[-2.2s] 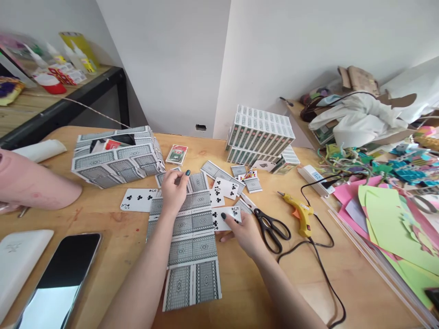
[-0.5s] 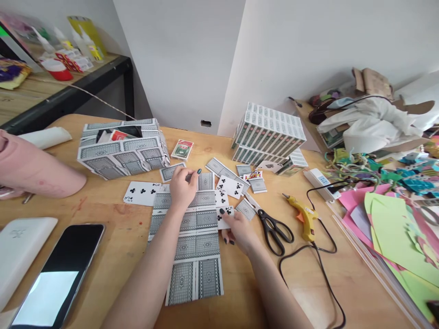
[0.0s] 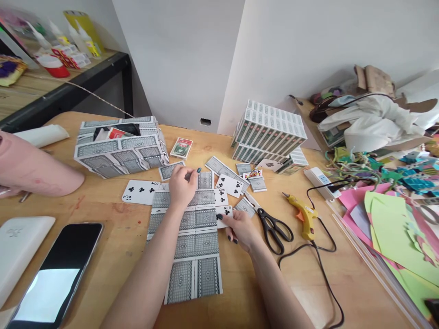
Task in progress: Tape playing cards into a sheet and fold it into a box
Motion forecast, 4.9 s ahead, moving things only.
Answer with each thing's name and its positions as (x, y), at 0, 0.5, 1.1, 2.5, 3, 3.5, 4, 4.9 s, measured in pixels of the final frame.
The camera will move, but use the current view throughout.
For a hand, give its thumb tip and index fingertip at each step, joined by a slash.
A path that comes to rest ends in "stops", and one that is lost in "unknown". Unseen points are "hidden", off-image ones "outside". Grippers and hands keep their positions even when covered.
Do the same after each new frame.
sheet of joined playing cards: (192, 233) (192, 233) (191, 231) (191, 233) (191, 233) (189, 214) (187, 213) (186, 212)
five of clubs card: (224, 216) (222, 216) (222, 216) hidden (220, 202) stops
six of clubs card: (230, 186) (230, 186) (230, 186) (230, 186) (234, 184) (245, 199) (234, 215) (228, 224)
right hand: (218, 215)/(222, 223) (219, 214)/(223, 223) (218, 214)/(221, 223) (187, 174)/(183, 169) (237, 183)/(242, 186) (247, 200)/(247, 201) (235, 216)/(238, 215) (230, 222)/(229, 223)

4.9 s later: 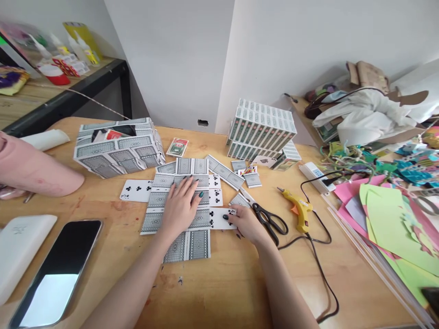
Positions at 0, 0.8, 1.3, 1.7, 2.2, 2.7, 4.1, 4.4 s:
sheet of joined playing cards: (182, 208) (180, 208) (179, 208) (179, 208) (179, 208) (178, 208) (183, 210) (188, 202)
six of clubs card: (222, 218) (217, 216) (215, 217) (215, 217) (214, 218) (213, 219) (214, 226) (223, 217)
left hand: (199, 196)/(200, 182) (199, 196)/(200, 180) (199, 196)/(200, 180) (203, 197)/(200, 180) (201, 196)/(200, 180) (201, 196)/(199, 180) (169, 189)/(161, 179) (159, 190)/(161, 188)
right hand: (225, 216)/(224, 217) (216, 214)/(218, 215) (212, 217)/(214, 221) (217, 217)/(217, 224) (217, 219)/(218, 225) (217, 219)/(218, 225) (210, 219)/(207, 222) (220, 209)/(221, 215)

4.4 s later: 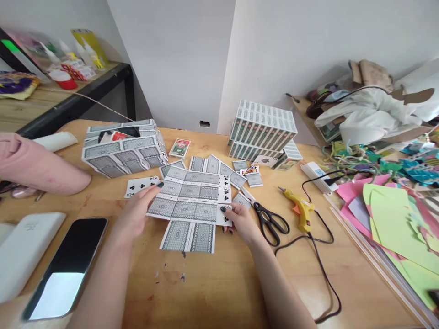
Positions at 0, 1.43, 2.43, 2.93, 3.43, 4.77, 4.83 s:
sheet of joined playing cards: (190, 201) (195, 198) (213, 139) (176, 211) (187, 191) (197, 225) (198, 223)
left hand: (161, 188)/(164, 188) (193, 216)/(194, 206) (174, 194)/(177, 181) (141, 190)/(169, 187) unknown
right hand: (221, 208)/(222, 214) (219, 212)/(223, 216) (244, 199)/(237, 193) (234, 223)/(228, 210) (229, 186)/(226, 180) (223, 193)/(223, 186) (225, 191)/(226, 183)

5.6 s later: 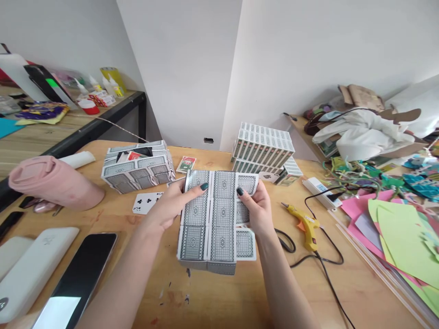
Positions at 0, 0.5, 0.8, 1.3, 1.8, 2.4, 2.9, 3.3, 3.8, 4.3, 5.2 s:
sheet of joined playing cards: (213, 219) (213, 224) (212, 221) (209, 223) (206, 225) (203, 224) (204, 224) (205, 224) (195, 241) (195, 240) (198, 244)
left hand: (206, 189)/(206, 183) (199, 189)/(199, 178) (193, 192)/(189, 192) (190, 194)/(186, 192) (189, 193)/(185, 190) (190, 192)/(185, 188) (191, 191)/(186, 188) (190, 193)/(186, 190) (197, 201)/(197, 209) (197, 208)/(202, 206) (205, 211)/(204, 217)
right hand: (240, 190)/(242, 183) (241, 193)/(241, 185) (237, 197)/(238, 190) (237, 192)/(245, 195) (238, 192)/(250, 198) (233, 193)/(234, 194) (233, 192)/(235, 196) (233, 194)/(233, 196) (219, 203)/(219, 201) (216, 208)/(218, 202) (228, 215)/(229, 212)

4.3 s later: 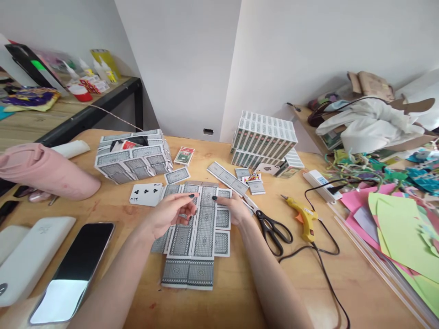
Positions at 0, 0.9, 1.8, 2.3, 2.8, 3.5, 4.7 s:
left hand: (194, 199)/(199, 197) (203, 203)/(201, 208) (201, 206)/(200, 206) (204, 205)/(200, 207) (200, 205)/(200, 205) stops
right hand: (214, 200)/(216, 193) (226, 206)/(227, 204) (223, 206)/(224, 205) (222, 207)/(223, 205) (222, 206)/(222, 206) (226, 206)/(225, 206) (224, 207)/(225, 210)

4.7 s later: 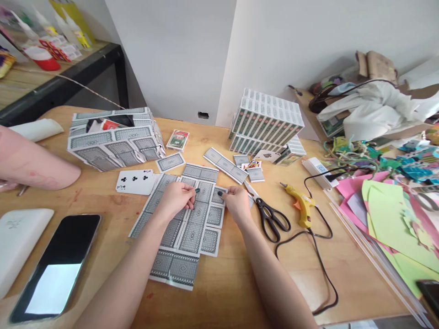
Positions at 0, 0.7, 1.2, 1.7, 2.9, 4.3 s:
sheet of joined playing cards: (181, 220) (181, 220) (181, 219) (181, 219) (154, 209) (195, 218)
six of clubs card: hidden hidden hidden hidden (41, 303) (230, 245)
long folded strip of cards: (225, 165) (225, 165) (225, 165) (225, 165) (231, 170) (224, 142)
left hand: (196, 193)/(196, 196) (204, 194)/(203, 185) (206, 196)/(213, 188) (195, 186)/(201, 174) (96, 164)/(78, 110) (231, 281)/(231, 267)
right hand: (222, 195)/(223, 199) (235, 185)/(230, 189) (234, 185)/(230, 189) (219, 193)/(218, 196) (230, 178)/(230, 168) (220, 167)/(218, 162)

